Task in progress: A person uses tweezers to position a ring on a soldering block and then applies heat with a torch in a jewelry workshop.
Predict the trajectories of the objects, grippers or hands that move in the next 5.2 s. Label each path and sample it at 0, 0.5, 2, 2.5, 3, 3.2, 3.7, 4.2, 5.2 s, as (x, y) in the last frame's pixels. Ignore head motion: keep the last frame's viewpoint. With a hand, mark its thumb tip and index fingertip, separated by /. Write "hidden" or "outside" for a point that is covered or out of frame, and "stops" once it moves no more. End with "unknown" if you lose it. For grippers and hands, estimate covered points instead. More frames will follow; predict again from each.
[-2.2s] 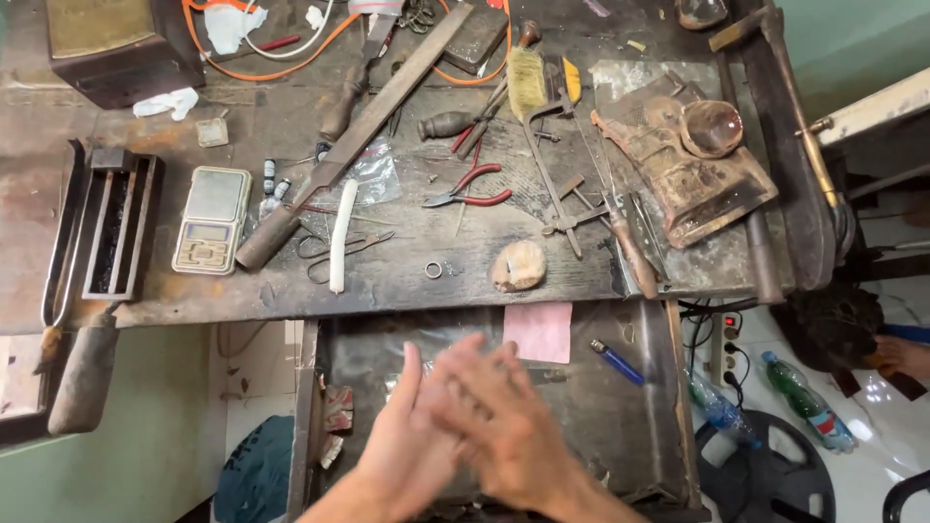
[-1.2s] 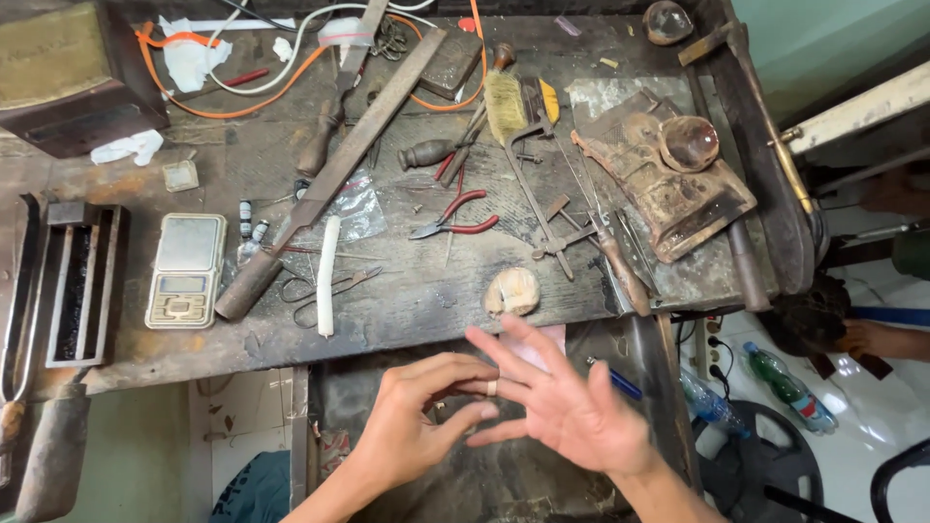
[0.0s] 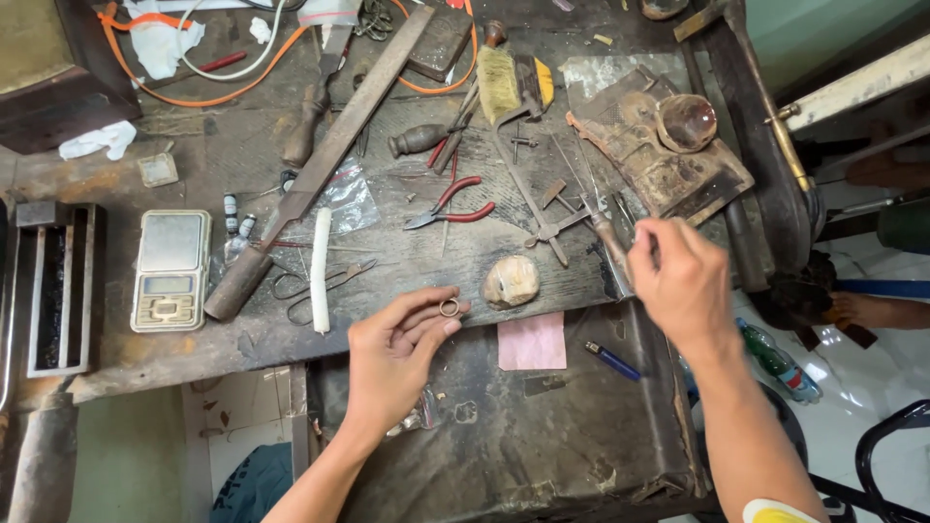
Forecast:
silver ring: (449, 307) (433, 299) (476, 321) (520, 322) (537, 320) (537, 322) (518, 349) (508, 349) (508, 319)
small zip bag of silver pieces: (416, 414) hidden (420, 402) (467, 331) (509, 304) (505, 319) (496, 329) (489, 337) (431, 395)
left hand: (456, 322)/(450, 290) (438, 320)/(430, 282) (411, 418)/(412, 377) (489, 348)/(467, 327) (521, 329)/(509, 292) (527, 336)/(496, 293) (515, 318)/(501, 318) (487, 321)/(495, 317) (424, 422)/(425, 372)
right hand: (631, 238)/(630, 236) (588, 235)/(605, 216) (478, 330)/(476, 327) (518, 335)/(526, 314) (547, 326)/(556, 313) (546, 330)/(556, 316) (519, 360)/(533, 350) (506, 359)/(518, 352) (512, 330)/(520, 319)

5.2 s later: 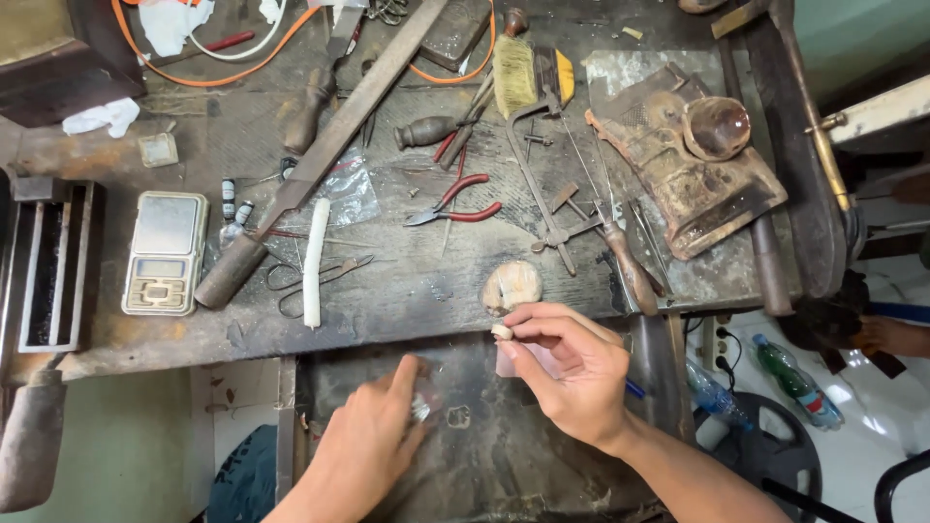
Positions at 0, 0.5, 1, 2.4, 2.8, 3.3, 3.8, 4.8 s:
silver ring: (501, 331) (496, 343) (507, 315) (435, 299) (448, 301) (448, 301) (448, 301) hidden
small zip bag of silver pieces: (423, 400) (396, 399) (368, 399) stops
small metal scissors: (311, 280) (311, 280) (311, 280) (311, 280) (311, 280) (311, 280) (311, 280) (340, 262)
left hand: (413, 427)/(417, 376) (433, 395)/(426, 367) (520, 326)/(511, 312) (457, 316)/(464, 290) (428, 325)/(411, 294) (256, 287)/(242, 263) (282, 217)/(281, 222) (270, 219)/(278, 223)
right hand: (504, 344)/(513, 334) (502, 345)/(498, 338) (520, 322)/(527, 308) (524, 309)/(527, 301) (528, 311)/(531, 308) (516, 316)/(522, 310) (514, 314)/(517, 310) (354, 277)/(350, 263)

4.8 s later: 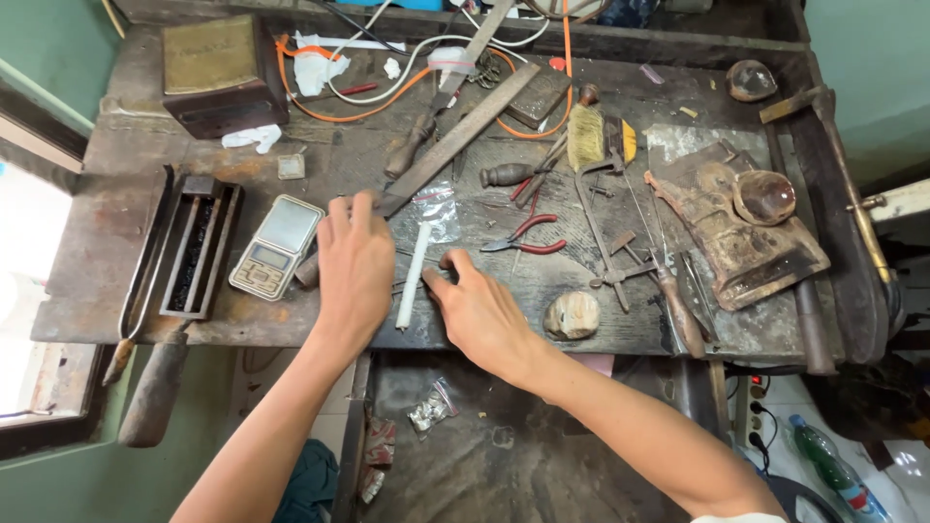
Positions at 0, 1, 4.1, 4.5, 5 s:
small metal scissors: (433, 278) (460, 283) hidden (539, 371) (544, 340)
white bent stick: (413, 276) (413, 276) (366, 261) (369, 280) (369, 280)
left hand: (369, 237)/(374, 241) (370, 238)/(378, 239) (411, 306)/(409, 305) (498, 304)/(494, 296) (506, 314)/(503, 306)
right hand: (439, 293)/(435, 281) (462, 285)/(450, 275) outside/(586, 488) (540, 395)/(525, 355) (511, 378)/(561, 352)

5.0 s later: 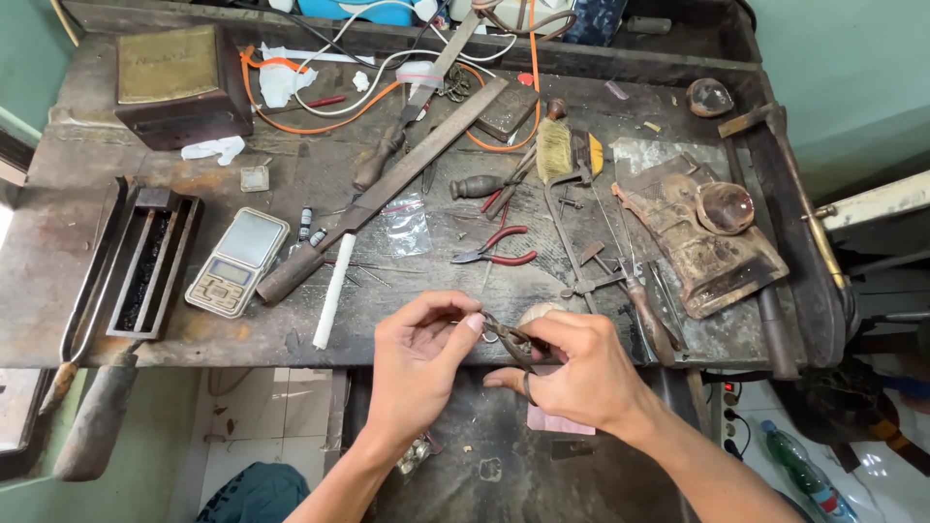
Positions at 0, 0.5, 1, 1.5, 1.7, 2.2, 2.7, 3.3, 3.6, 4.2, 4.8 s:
small metal scissors: (514, 344) (519, 342) (516, 344) (513, 349) (510, 351) (489, 343) (478, 368) (500, 410) (487, 400) (400, 322) (400, 322)
left hand: (478, 321)/(475, 312) (481, 323)/(474, 306) (478, 324)/(480, 302) (474, 325)/(488, 322) (470, 326)/(481, 321) (454, 321)/(462, 309) (417, 321)/(429, 314) (478, 399)/(471, 365) (501, 418)/(502, 402) (323, 294)/(328, 258) (290, 300)/(284, 261)
right hand: (485, 385)/(534, 358) (491, 375)/(564, 360) (488, 377)/(565, 359) (488, 381)/(562, 359) (484, 376)/(556, 363) (475, 367)/(517, 367) (445, 385)/(495, 401) (476, 451)/(516, 404) (481, 429)/(505, 425) (500, 420)/(499, 403) (496, 427)/(496, 418)

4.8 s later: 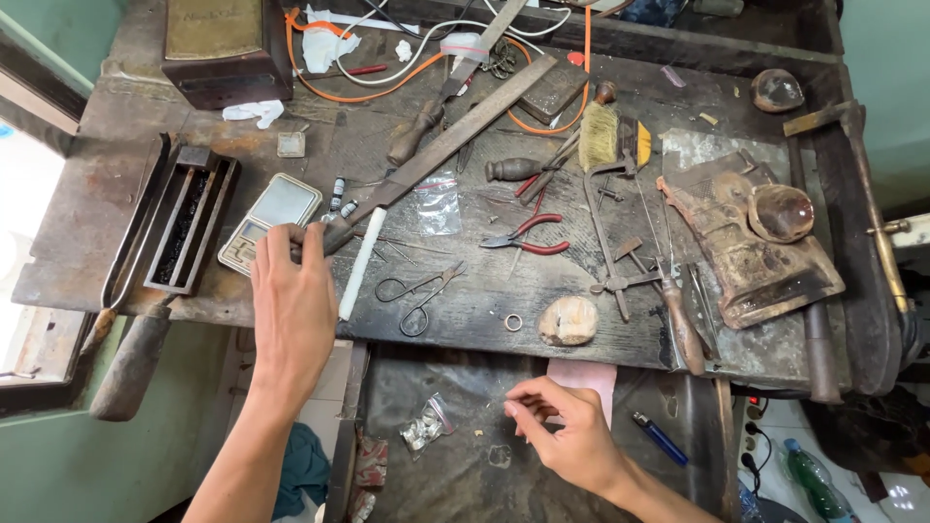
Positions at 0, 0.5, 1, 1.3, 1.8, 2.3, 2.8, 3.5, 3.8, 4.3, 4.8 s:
silver ring: (513, 321) (513, 321) (513, 321) (513, 321) (513, 321) (513, 321) (563, 329) (581, 327) (737, 303) (756, 302) (755, 302)
large flat file with wooden handle: (427, 158) (441, 174) stops
small square clear box: (291, 144) (291, 144) (291, 144) (293, 143) (412, 272) (438, 292) (464, 311) stops
left hand: (317, 263)/(314, 224) (306, 269)/(298, 239) (272, 222)/(250, 195) (314, 156)/(281, 132) (410, 285)/(416, 242) (509, 338)/(515, 293) (564, 328)/(565, 310) (574, 336)/(581, 315) (557, 392)/(573, 371) (543, 401)/(555, 388) (542, 405)/(552, 394)
right hand: (509, 410)/(510, 401) (506, 411)/(505, 403) (509, 409)/(509, 403) (509, 410)/(510, 403) (511, 401)/(510, 394) (535, 365)/(539, 357) (584, 342)/(575, 329) (590, 335)/(592, 328) (744, 313)/(745, 301) (765, 310)/(768, 299) (761, 308)/(767, 301)

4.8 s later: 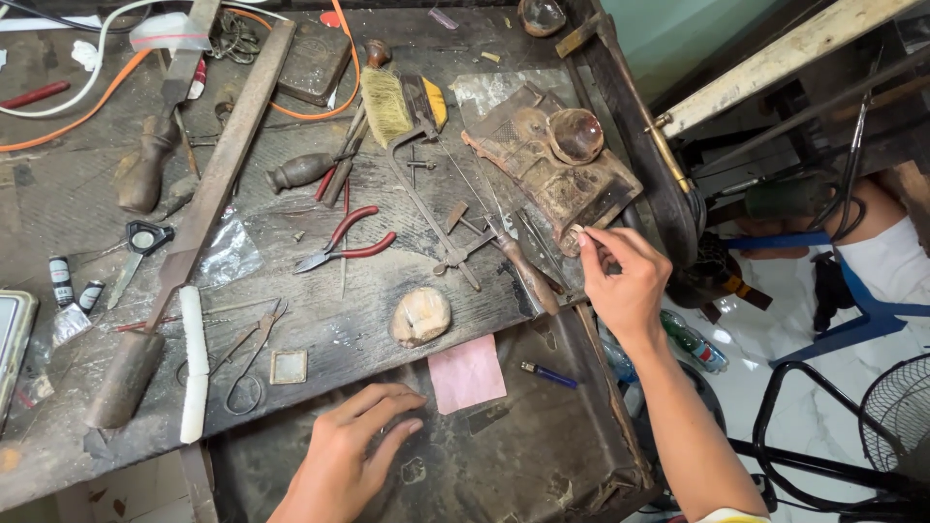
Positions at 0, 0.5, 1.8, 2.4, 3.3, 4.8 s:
metal tweezers: (541, 248) (541, 248) hidden hidden hidden (443, 239)
left hand: (418, 422)/(424, 406) (417, 425)/(424, 411) (304, 418)/(283, 383) (396, 500)/(408, 455) (379, 493)/(397, 452) (406, 505)/(402, 467)
right hand: (582, 236)/(584, 229) (581, 238)/(584, 229) (457, 203)/(436, 188) (435, 220)/(427, 189) (465, 181)/(466, 141) (447, 254)/(441, 232)

